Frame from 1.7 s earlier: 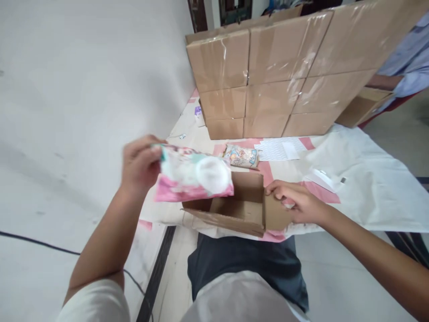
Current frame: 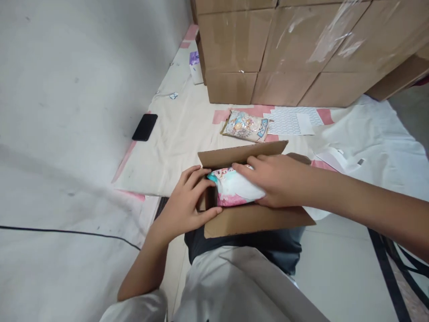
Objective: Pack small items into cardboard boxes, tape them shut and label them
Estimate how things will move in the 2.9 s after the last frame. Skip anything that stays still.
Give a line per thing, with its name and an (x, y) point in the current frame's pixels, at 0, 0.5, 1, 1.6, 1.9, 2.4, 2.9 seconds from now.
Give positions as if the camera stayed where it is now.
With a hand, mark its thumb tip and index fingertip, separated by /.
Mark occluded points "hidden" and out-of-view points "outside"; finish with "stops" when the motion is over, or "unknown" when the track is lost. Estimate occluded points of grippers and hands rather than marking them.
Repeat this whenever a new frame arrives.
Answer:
long brown cardboard box: (249, 192) (249, 191) (246, 183) (251, 175) (260, 168) (267, 166) (263, 163)
pink and white wet wipes pack: (236, 186) (232, 186) (247, 177) (247, 177) hidden hidden hidden
left hand: (219, 208)/(214, 189) (220, 209)/(205, 182) unknown
right hand: (254, 198)/(234, 169) (250, 194)/(227, 175) (288, 207)/(275, 178) (279, 185)/(299, 154) (290, 174)/(285, 160) (294, 170)/(285, 166) (303, 173)/(284, 162)

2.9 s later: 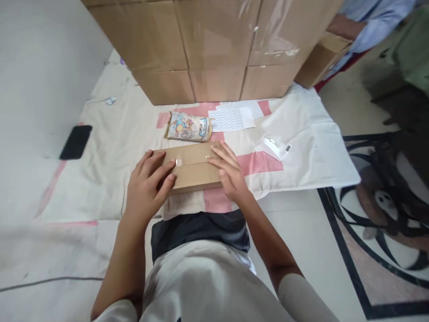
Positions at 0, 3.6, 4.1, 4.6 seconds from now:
right hand: (223, 172)/(210, 163) (285, 147)/(290, 157) (285, 150)/(293, 160) (280, 155)/(291, 161)

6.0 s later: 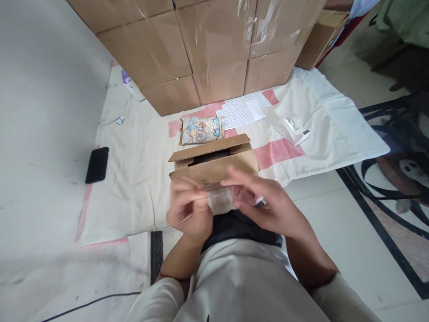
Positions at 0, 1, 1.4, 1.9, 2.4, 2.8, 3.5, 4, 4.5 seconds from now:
long brown cardboard box: (213, 164) (214, 160) (215, 160) (215, 161) (216, 162) (216, 162) (219, 165) (201, 162) (170, 163)
strip of clear tape: (220, 199) (218, 161) (221, 163) (221, 164) (221, 159) (220, 159) (178, 149) stops
sheet of blue-bordered labels: (244, 112) (244, 112) (244, 112) (244, 112) (244, 112) (244, 112) (244, 112) (247, 104) (249, 102)
left hand: (204, 195)/(207, 194) (221, 163)/(218, 151) (223, 162)/(207, 136) (223, 162)/(209, 134) (219, 147)/(214, 133) (226, 164)/(218, 134) (212, 184)/(199, 149) (200, 175)/(184, 144) (277, 157)/(285, 155)
right hand: (239, 199)/(231, 168) (223, 170)/(222, 150) (223, 171)/(221, 152) (224, 171)/(221, 152) (224, 170)/(223, 147) (224, 170)/(223, 145) (251, 115)/(264, 101) (253, 115)/(255, 104) (265, 98)/(275, 86)

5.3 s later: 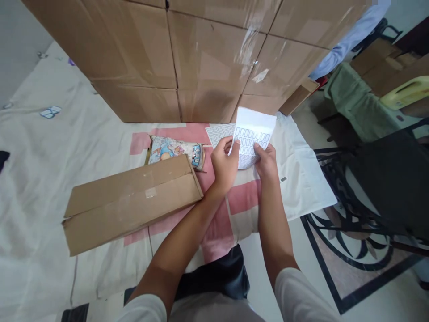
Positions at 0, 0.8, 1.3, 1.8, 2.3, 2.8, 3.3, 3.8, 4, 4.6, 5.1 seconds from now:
sheet of blue-bordered labels: (253, 137) (252, 140) (260, 140) (266, 138) (271, 134) (267, 134) (269, 134) (267, 135) (268, 137) (266, 136) (266, 133)
left hand: (236, 140)/(235, 138) (234, 140)/(234, 137) (236, 149)/(237, 140) (236, 152)/(240, 143) (236, 154)/(239, 147) (233, 153)/(231, 154) (240, 154)/(232, 152) (245, 157)/(235, 147) (247, 159)/(237, 145) (250, 165)/(240, 148) (235, 151)/(220, 142)
right hand: (254, 144)/(253, 142) (257, 142)/(256, 142) (264, 140)/(261, 139) (268, 139)/(265, 138) (273, 138)/(268, 136) (270, 139)/(266, 136) (268, 140)/(267, 134) (268, 141)/(270, 131) (268, 141)/(269, 132) (266, 143)/(268, 132) (271, 139)/(266, 134)

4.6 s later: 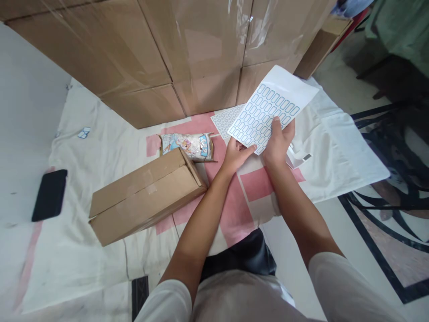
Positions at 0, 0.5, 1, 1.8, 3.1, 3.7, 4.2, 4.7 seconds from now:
sheet of blue-bordered labels: (271, 109) (270, 108) (252, 127) (245, 145) (238, 141) (235, 142) (234, 142) (236, 146)
left hand: (263, 147)/(249, 131) (244, 136)/(226, 129) (237, 124)/(236, 112) (242, 133)/(251, 122) (247, 136)/(247, 135) stops
right hand: (279, 119)/(281, 105) (285, 113)/(278, 108) (260, 124)/(277, 102) (253, 133)/(258, 118) (251, 135)/(249, 134) (254, 135)/(251, 133) stops

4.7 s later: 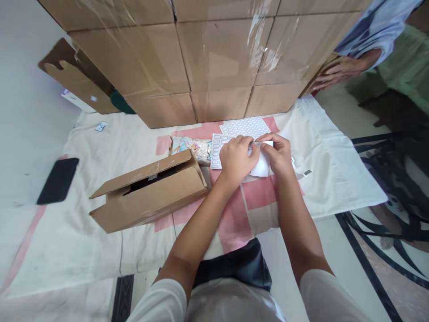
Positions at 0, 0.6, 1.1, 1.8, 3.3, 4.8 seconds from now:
long brown cardboard box: (149, 191) (149, 191) (149, 191) (149, 191) (160, 191) (166, 186)
sheet of blue-bordered labels: (241, 154) (241, 151) (242, 154) (235, 153) (236, 137) (236, 137)
small white label sticker: hidden hidden hidden (268, 140) (232, 167) (219, 163)
left hand: (252, 145)/(253, 145) (249, 146)/(253, 147) (252, 146)/(254, 146) (247, 143)/(253, 139) (156, 188)/(161, 174) (176, 200)/(168, 181)
right hand: (259, 145)/(259, 144) (256, 145)/(256, 145) (258, 145)/(257, 144) (262, 142)/(261, 141) (229, 166)/(232, 166) (216, 166)/(215, 166)

